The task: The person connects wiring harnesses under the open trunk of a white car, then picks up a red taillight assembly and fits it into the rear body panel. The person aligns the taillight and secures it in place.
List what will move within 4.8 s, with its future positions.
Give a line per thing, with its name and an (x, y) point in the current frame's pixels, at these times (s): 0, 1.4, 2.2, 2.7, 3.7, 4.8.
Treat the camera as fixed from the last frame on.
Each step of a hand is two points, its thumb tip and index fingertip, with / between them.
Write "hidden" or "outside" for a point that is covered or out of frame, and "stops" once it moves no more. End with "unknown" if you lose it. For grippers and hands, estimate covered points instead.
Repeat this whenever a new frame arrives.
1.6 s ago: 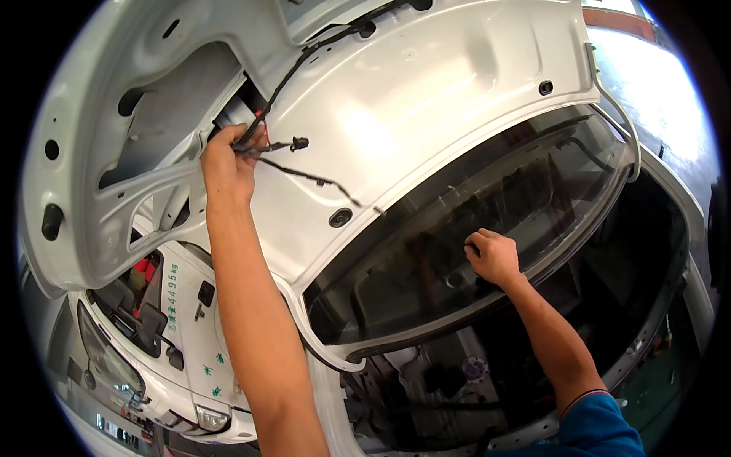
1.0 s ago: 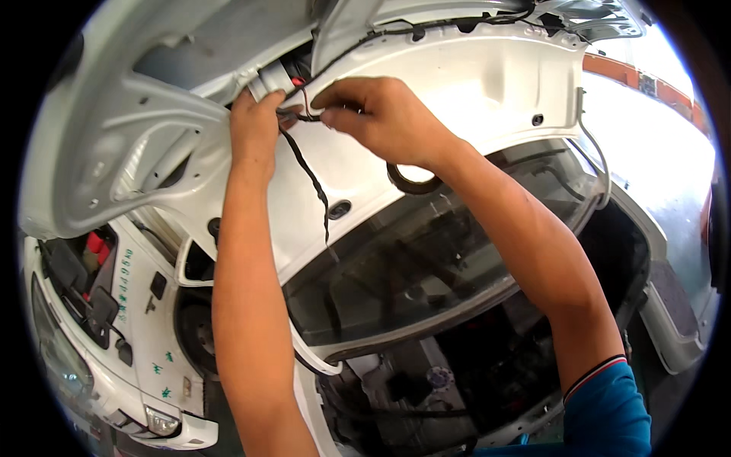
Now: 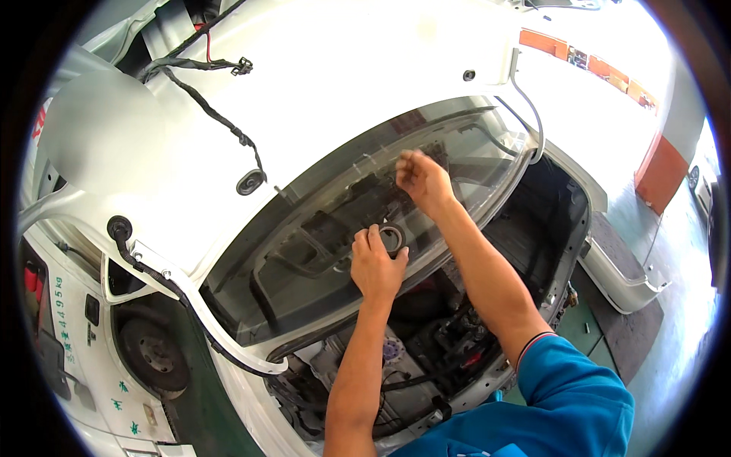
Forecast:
black electrical tape roll: (389, 238) (398, 266) stops
black wiring harness with red and yellow plugs: (167, 63) (222, 74) (192, 66) (203, 55) (181, 92) (177, 87)
left hand: (403, 250)/(375, 225) (187, 51)/(174, 43) (177, 55)/(170, 31) (181, 57)/(179, 29) (184, 41)/(181, 48) (198, 20)/(199, 9)
right hand: (415, 153)/(400, 156) (195, 45)/(198, 55) (221, 43)/(210, 32) (243, 28)/(217, 14) (385, 233)/(374, 221) (416, 223)/(413, 214)

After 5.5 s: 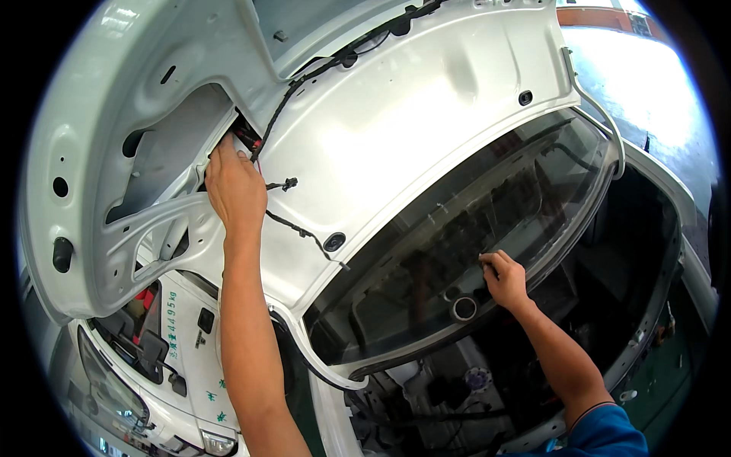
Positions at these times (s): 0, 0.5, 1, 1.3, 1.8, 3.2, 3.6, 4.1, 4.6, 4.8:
black wiring harness with red and yellow plugs: (257, 162) (261, 165) (261, 162) (264, 161) (259, 152) (244, 146) (253, 146) (244, 147) (248, 148) (256, 151)
left hand: (243, 150)/(234, 132) (249, 144)/(246, 131) (245, 137)/(236, 131) (249, 138)/(236, 139) (243, 132)/(237, 133) (252, 139)/(233, 134) (262, 138)/(246, 130) (254, 135)/(238, 131) (253, 158)/(223, 143) (262, 180)/(243, 158)

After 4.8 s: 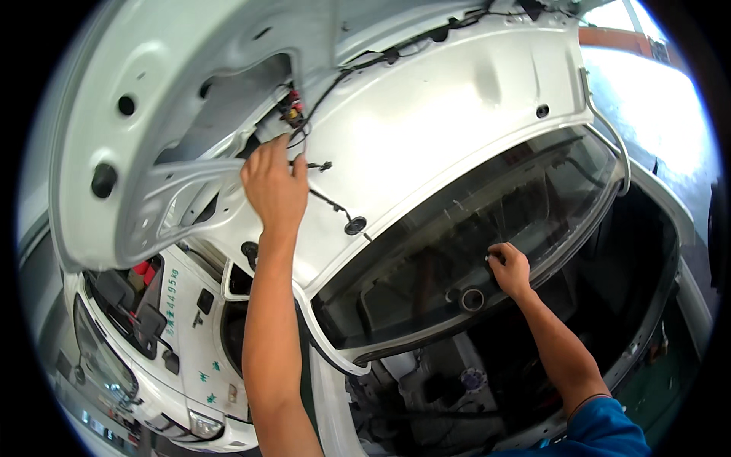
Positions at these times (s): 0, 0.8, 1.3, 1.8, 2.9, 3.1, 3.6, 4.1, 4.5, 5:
black wiring harness with red and yellow plugs: (296, 128) (307, 118) (298, 119) (291, 127) (278, 136) (271, 139) (276, 136) (279, 135) stops
left hand: (298, 156)/(283, 134) (300, 145)/(289, 127) (290, 142)/(273, 126) (276, 149)/(266, 142) (297, 167)/(297, 168) (289, 171)/(295, 171) (288, 162)/(295, 166) (288, 170)/(279, 167) (288, 173)/(292, 169) (269, 183)/(274, 182)
right hand: (490, 252)/(489, 246) (292, 112)/(314, 112) (293, 116)/(302, 119) (308, 157)/(309, 158) (272, 116)/(281, 118) (271, 126)/(278, 121) (281, 121)/(298, 106) (297, 127)/(299, 127) (307, 144)/(309, 141) (291, 135)/(292, 129)

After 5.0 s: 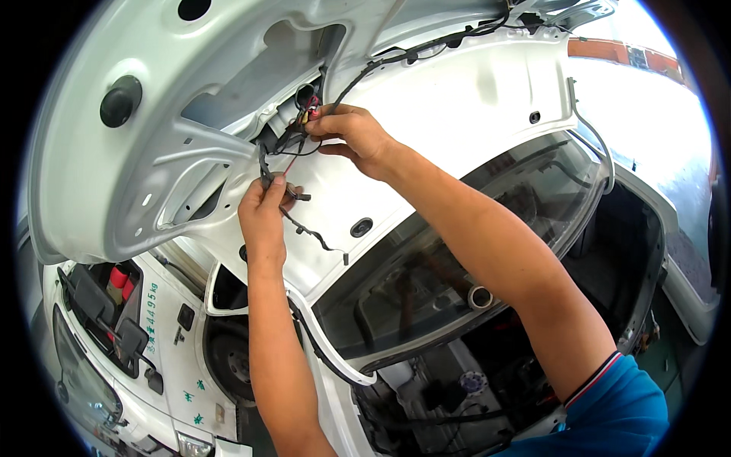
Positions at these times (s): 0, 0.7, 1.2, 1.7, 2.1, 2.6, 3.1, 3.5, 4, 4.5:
black wiring harness with red and yellow plugs: (297, 131) (310, 132) (305, 134) (298, 135) (290, 138) (277, 153) (273, 156) (285, 160) (284, 137) (282, 135)
left hand: (279, 176)/(283, 177) (291, 165)/(286, 181) (296, 173)/(292, 183) (290, 170)/(290, 176) (302, 160)/(306, 162) (274, 180)/(274, 186) (242, 186)/(236, 177) (266, 202)/(259, 193) (293, 198)/(284, 185) (298, 169)/(298, 167)
right hand: (311, 124)/(308, 120) (336, 110)/(331, 123) (306, 109)/(327, 125) (300, 112)/(307, 115) (291, 124)/(295, 121) (280, 161)/(286, 150) (280, 162)/(286, 152) (292, 166)/(298, 152) (309, 103)/(305, 104) (282, 147)/(303, 104)

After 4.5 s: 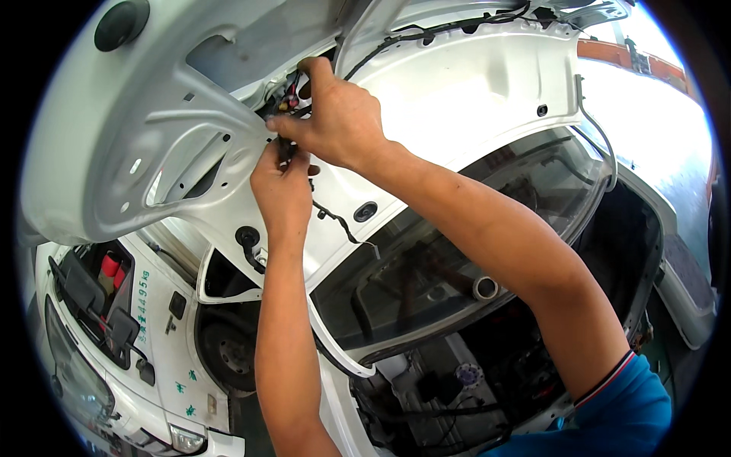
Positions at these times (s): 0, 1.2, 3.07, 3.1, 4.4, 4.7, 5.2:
black wiring harness with red and yellow plugs: (288, 109) (297, 106) (302, 117) (300, 118) (297, 106) stops
left hand: (303, 145)/(303, 144) (307, 127)/(312, 126) (297, 122)/(292, 86) (294, 123)/(289, 88) (301, 112)/(287, 101) (301, 110)/(290, 97) (306, 116)/(293, 102)
right hand: (288, 120)/(313, 77) (299, 77)/(320, 73) (309, 125)/(301, 129) (309, 125)/(300, 129) (317, 116)/(308, 122) (317, 118)/(309, 123) (321, 126)/(317, 132)

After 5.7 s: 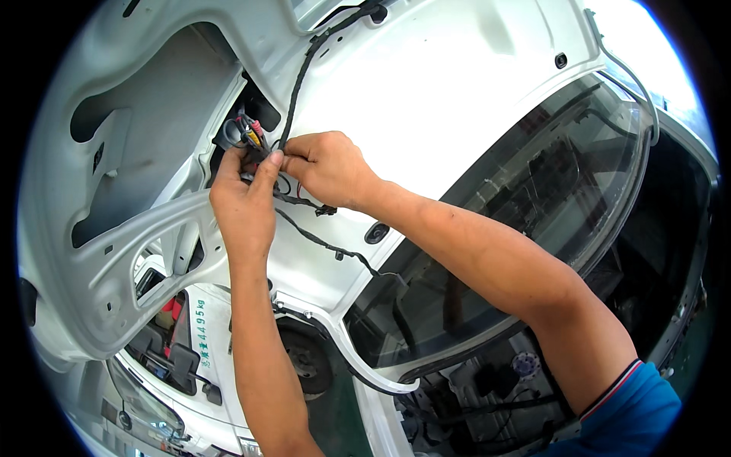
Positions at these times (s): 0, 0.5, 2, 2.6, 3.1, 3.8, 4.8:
black wiring harness with red and yellow plugs: (260, 147) (268, 152) (253, 155) (257, 162) (264, 167) (266, 182) (264, 180)
left hand: (278, 152)/(262, 149) (281, 151)/(267, 145) (272, 156)/(259, 149) (276, 160)/(264, 152) (284, 161)/(268, 155) (282, 170)/(263, 162) (277, 169)/(264, 163)
right hand: (287, 162)/(291, 170) (293, 163)/(296, 172) (288, 156)/(293, 158) (286, 163)/(294, 171) (292, 162)/(294, 166) (288, 156)/(283, 159) (303, 161)/(306, 162)

